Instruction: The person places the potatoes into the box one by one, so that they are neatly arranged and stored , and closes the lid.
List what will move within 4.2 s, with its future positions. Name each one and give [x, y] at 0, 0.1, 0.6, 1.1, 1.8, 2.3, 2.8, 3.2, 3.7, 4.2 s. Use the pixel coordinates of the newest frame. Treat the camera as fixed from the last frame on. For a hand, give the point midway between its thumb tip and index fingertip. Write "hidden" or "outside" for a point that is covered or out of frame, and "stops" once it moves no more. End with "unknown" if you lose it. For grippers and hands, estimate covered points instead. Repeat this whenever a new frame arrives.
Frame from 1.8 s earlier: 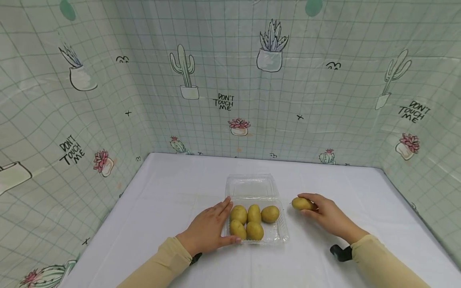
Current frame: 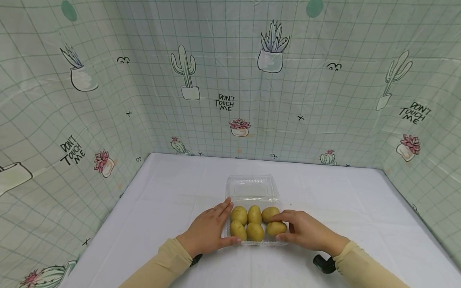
right hand: [273, 228] [272, 227] [272, 228] [272, 228] [274, 225] [278, 217] [281, 208] [280, 205] [278, 201] [277, 199]

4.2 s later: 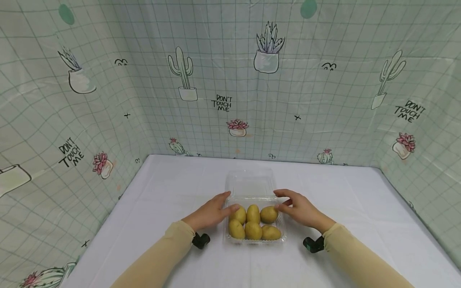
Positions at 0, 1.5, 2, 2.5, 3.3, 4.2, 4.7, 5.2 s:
clear plastic box with hinged lid: [254, 208] [254, 210] [255, 213] [255, 215] [254, 218] stops
left hand: [236, 197] [233, 193] [231, 200] [228, 205] [226, 219] [229, 214] stops
right hand: [276, 198] [284, 197] [288, 206] [291, 210] [289, 217] [289, 219] [287, 218] [285, 217]

